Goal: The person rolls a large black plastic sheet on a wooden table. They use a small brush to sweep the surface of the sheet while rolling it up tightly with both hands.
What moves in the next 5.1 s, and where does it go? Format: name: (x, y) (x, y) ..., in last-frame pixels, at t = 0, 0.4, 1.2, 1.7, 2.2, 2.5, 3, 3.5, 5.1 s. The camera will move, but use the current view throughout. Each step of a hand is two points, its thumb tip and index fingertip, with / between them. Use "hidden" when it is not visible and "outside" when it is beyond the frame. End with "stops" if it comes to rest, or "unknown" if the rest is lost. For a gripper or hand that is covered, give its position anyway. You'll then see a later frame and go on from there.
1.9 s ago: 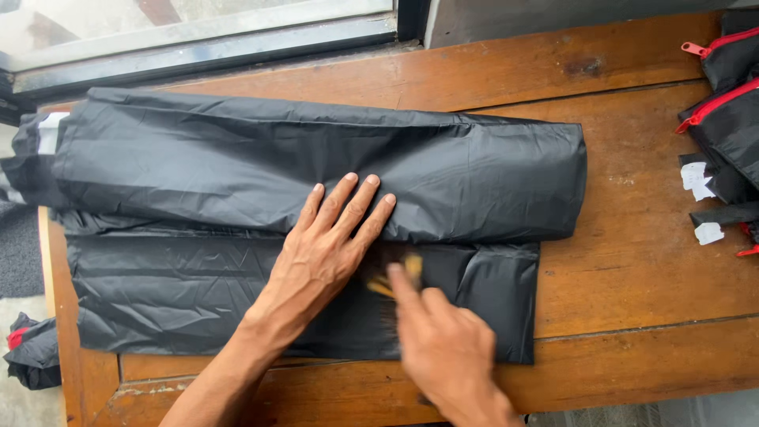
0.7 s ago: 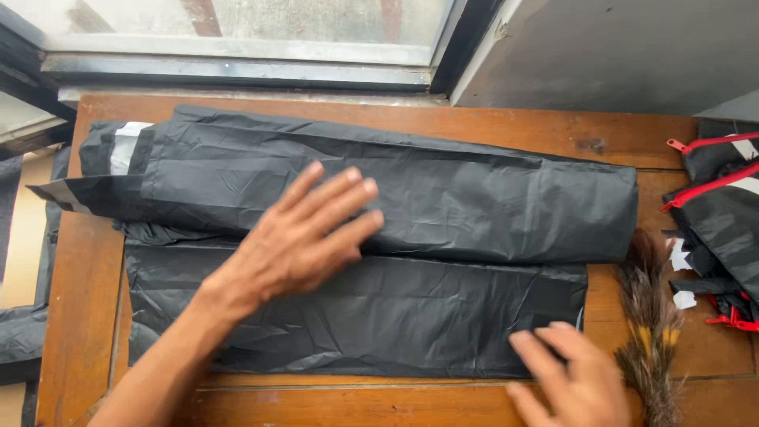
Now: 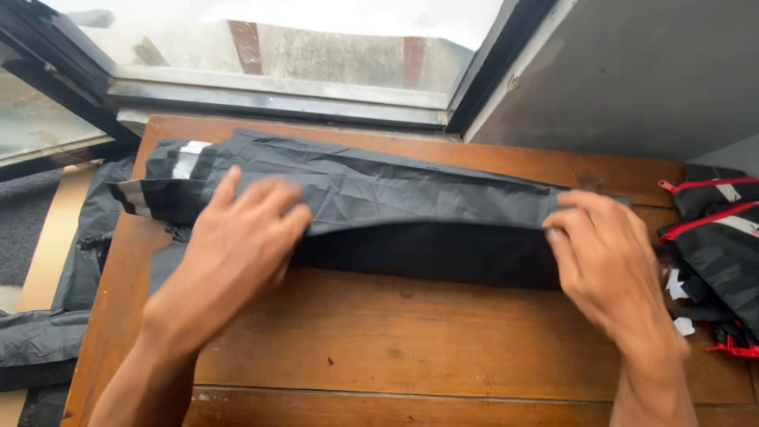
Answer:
black plastic sheet with reflective stripes: (374, 219) (382, 219) (329, 271) (334, 273) (352, 271) (372, 274) (394, 263) (394, 266) (395, 259)
left hand: (279, 245)/(299, 226) (321, 179)/(312, 170) (422, 255)/(434, 222) (442, 257)/(449, 223) (444, 257)/(452, 222) (457, 263)/(469, 230) (430, 234)/(431, 211) (418, 227)/(427, 208) (303, 233)/(295, 195)
right hand: (555, 235)/(551, 227) (515, 200)/(526, 198) (400, 283)/(422, 232) (517, 261)/(550, 234) (416, 301)/(449, 251) (493, 279)/(529, 238) (424, 274)/(465, 225) (486, 256)/(527, 220) (339, 250)/(357, 209)

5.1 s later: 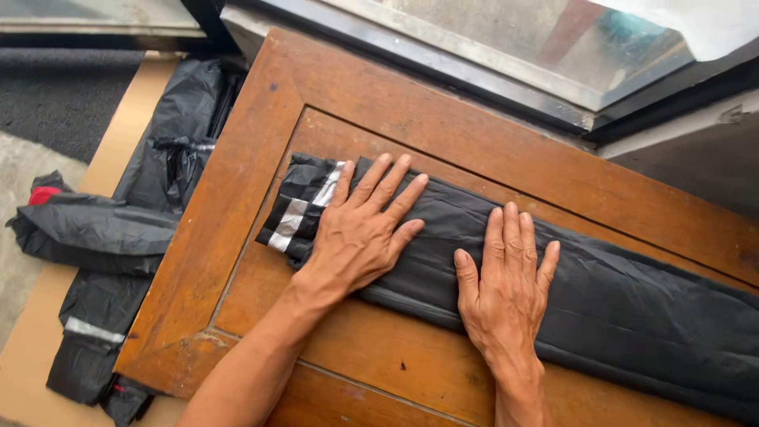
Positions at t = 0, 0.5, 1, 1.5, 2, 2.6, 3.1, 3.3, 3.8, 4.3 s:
black plastic sheet with reflective stripes: (540, 294) (513, 271) (483, 264) (483, 273) (507, 280) (510, 275) (514, 275) (498, 276) (460, 266) (464, 265)
brown and yellow feather brush: hidden hidden (714, 381) (362, 205) (382, 228) (397, 232) (592, 264) (550, 255) (609, 284) (594, 283)
left hand: (427, 224)/(432, 177) (417, 209)/(419, 169) (356, 167)/(357, 154) (337, 160)/(333, 131) (347, 165)/(350, 140) (346, 164)/(359, 146) (347, 155)/(364, 145) (416, 200)/(435, 172) (510, 233)/(511, 208) (515, 233)/(519, 208)

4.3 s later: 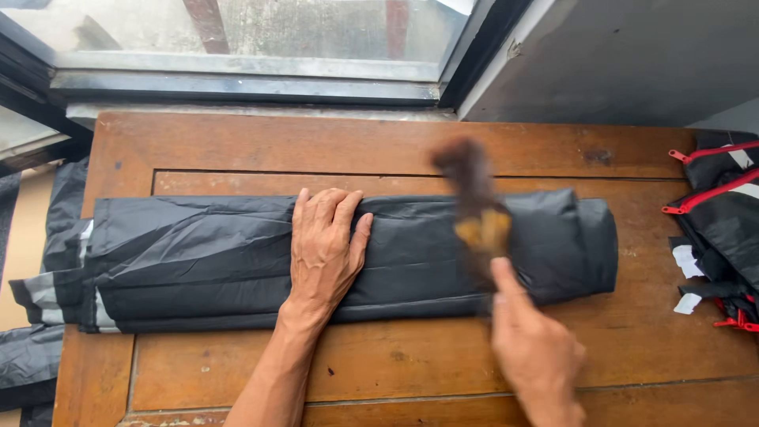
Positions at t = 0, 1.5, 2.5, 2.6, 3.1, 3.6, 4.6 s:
black plastic sheet with reflective stripes: (332, 261) (345, 263) (346, 259) (347, 257) (346, 259) (349, 261) (323, 266)
brown and yellow feather brush: (484, 231) (561, 245) (398, 262) (460, 250) (400, 262) (536, 236) (429, 285)
left hand: (367, 216)/(360, 194) (379, 217)/(372, 196) (361, 218)/(365, 206) (364, 212)/(370, 195) (367, 220)/(373, 199) (378, 218)/(381, 197) (422, 273)/(427, 229)
right hand: (497, 305)/(500, 265) (573, 316)/(578, 283) (430, 336)/(418, 296) (471, 328)/(462, 286) (436, 330)/(433, 287) (528, 313)/(540, 276) (471, 353)/(468, 317)

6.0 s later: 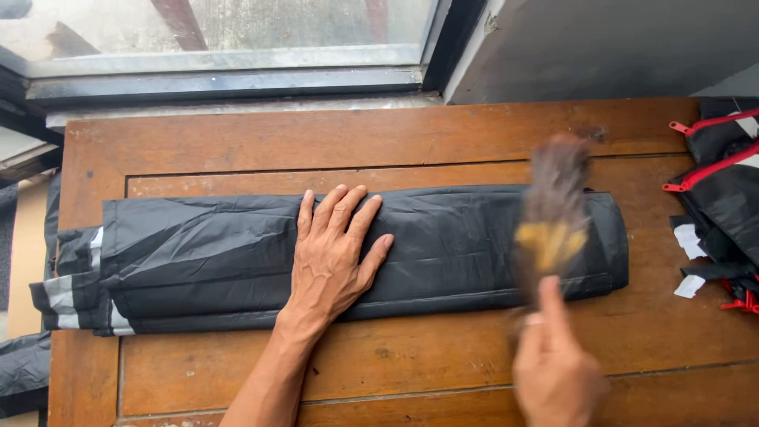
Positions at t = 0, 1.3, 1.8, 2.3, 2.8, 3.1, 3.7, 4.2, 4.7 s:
black plastic sheet with reflective stripes: (338, 259) (350, 256) (364, 256) (385, 261) (385, 258) (404, 257) (356, 263) (372, 258) (360, 250)
brown and yellow feather brush: (549, 243) (529, 245) (502, 240) (395, 265) (383, 261) (539, 232) (250, 238) (320, 269) (536, 229)
left hand: (389, 236)/(377, 199) (395, 238)/(383, 201) (396, 239)/(387, 203) (339, 223)/(342, 203) (338, 227)/(342, 203) (328, 220)/(328, 202) (181, 200)/(198, 182) (230, 200)/(227, 181) (204, 194)/(199, 183)
right hand: (525, 320)/(538, 282) (539, 320)/(546, 281) (514, 316)/(519, 277) (432, 332)/(431, 290) (413, 337)/(408, 292) (533, 305)/(544, 265) (271, 325)/(261, 271) (330, 360)/(332, 303) (519, 313)/(536, 266)

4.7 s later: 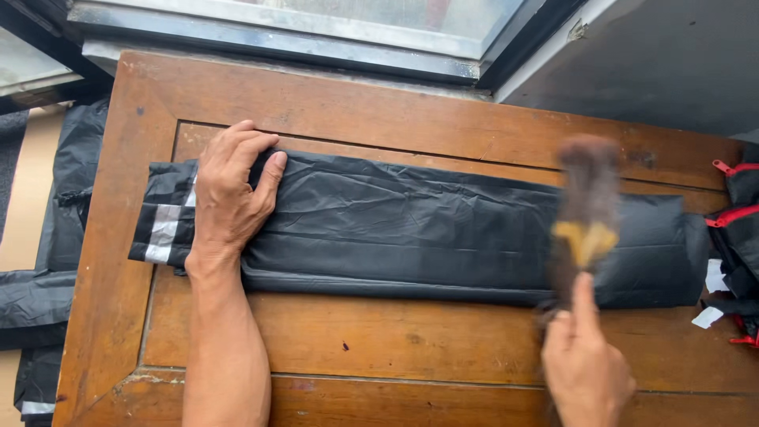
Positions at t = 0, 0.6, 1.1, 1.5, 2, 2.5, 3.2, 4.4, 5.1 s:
black plastic sheet with reflective stripes: (421, 232) (428, 244) (427, 226) (368, 214) (347, 211) (349, 208) (399, 226) (450, 228) (447, 230)
brown and yellow feather brush: (585, 240) (548, 245) (689, 286) (617, 252) (561, 253) (605, 241) (517, 253) (603, 264) (450, 259)
left hand: (277, 152)/(274, 140) (432, 268)/(442, 187) (439, 219)/(443, 220) (367, 277)/(383, 248) (499, 285)/(520, 209) (516, 287)/(524, 217) (488, 298)/(486, 213) (519, 305)/(511, 209) (474, 297)/(457, 201)
right hand: (557, 317)/(577, 275) (539, 332)/(566, 292) (627, 372)/(675, 347) (581, 340)/(616, 308) (543, 339)/(563, 297) (584, 324)/(601, 289) (517, 337)/(534, 298) (594, 334)/(612, 301) (484, 334)/(484, 295)

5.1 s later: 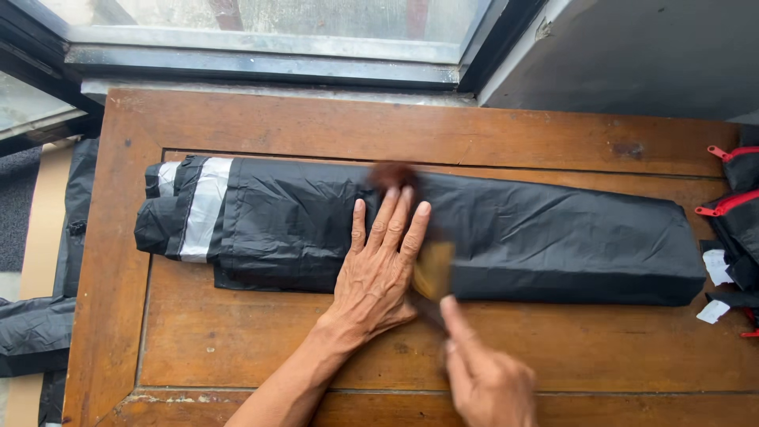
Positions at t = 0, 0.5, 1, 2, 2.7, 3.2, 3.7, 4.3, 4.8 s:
black plastic sheet with reflective stripes: (421, 235) (418, 248) (373, 245) (385, 238) (421, 235) (415, 233) (366, 244) (348, 252) (344, 250)
brown and yellow feather brush: (432, 263) (421, 244) (227, 252) (263, 239) (501, 244) (608, 249) (515, 246) (651, 254) (656, 249)
left hand: (454, 301)/(427, 207) (395, 279)/(361, 191) (148, 189)/(188, 172) (231, 195)/(215, 171) (333, 219)/(328, 190) (445, 307)/(447, 236) (387, 312)/(388, 249) (452, 322)/(478, 263) (447, 297)/(472, 289)
right hand: (468, 338)/(466, 298) (453, 317)/(458, 274) (277, 332)/(268, 279) (289, 326)/(295, 269) (483, 327)/(503, 283) (594, 325)/(606, 286) (525, 326)/(532, 286) (630, 315)/(651, 293) (540, 304)/(528, 271)

